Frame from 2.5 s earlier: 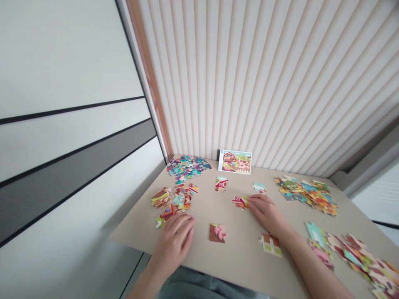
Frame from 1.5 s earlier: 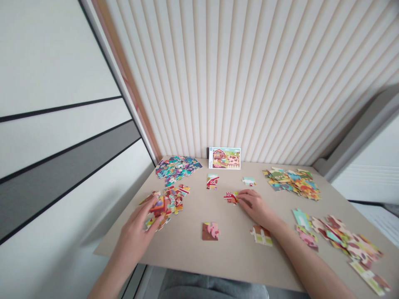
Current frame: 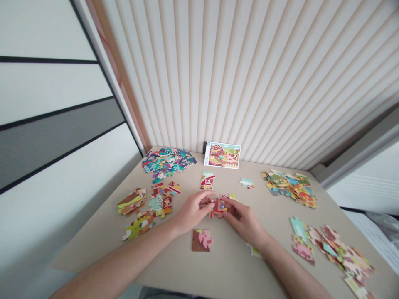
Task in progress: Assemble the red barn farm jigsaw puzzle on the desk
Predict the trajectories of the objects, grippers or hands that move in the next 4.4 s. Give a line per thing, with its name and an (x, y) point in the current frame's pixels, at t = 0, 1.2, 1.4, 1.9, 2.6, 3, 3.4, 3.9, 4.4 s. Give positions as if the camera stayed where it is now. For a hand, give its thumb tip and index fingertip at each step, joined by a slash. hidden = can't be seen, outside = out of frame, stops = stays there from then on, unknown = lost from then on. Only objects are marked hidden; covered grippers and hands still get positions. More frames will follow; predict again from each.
red barn door puzzle piece with purple spot: (219, 208) (221, 203) (221, 203) (221, 202) (218, 184) (217, 184) (218, 185) (221, 183) (234, 201)
left hand: (215, 204)/(218, 194) (216, 212)/(218, 203) (215, 212)/(218, 202) (215, 211)/(219, 200) (204, 199)/(210, 190) (204, 200)/(210, 190) (204, 200)/(211, 190) (204, 201)/(210, 190) (206, 201)/(213, 192)
right hand: (224, 212)/(220, 200) (229, 207)/(226, 195) (230, 207)/(226, 195) (227, 214)/(225, 197) (222, 191)/(220, 181) (222, 191)/(220, 181) (223, 191)/(221, 181) (226, 189)/(225, 180) (241, 206)/(238, 193)

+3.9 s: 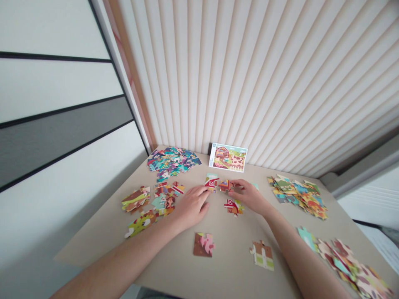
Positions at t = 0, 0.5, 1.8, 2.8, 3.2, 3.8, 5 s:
red barn door puzzle piece with purple spot: (226, 186) (239, 205) (244, 211) stops
brown and green striped puzzle piece: (135, 199) (135, 199) (143, 196) (127, 200) (131, 199) (125, 192) (121, 190)
left hand: (208, 203)/(214, 193) (210, 203)/(217, 195) (151, 198)/(151, 186) (135, 207)/(136, 191) (138, 204)/(139, 191) (133, 198)/(132, 185) (132, 194)/(129, 179)
right hand: (231, 193)/(229, 183) (246, 212)/(243, 198) (250, 218)/(247, 206) stops

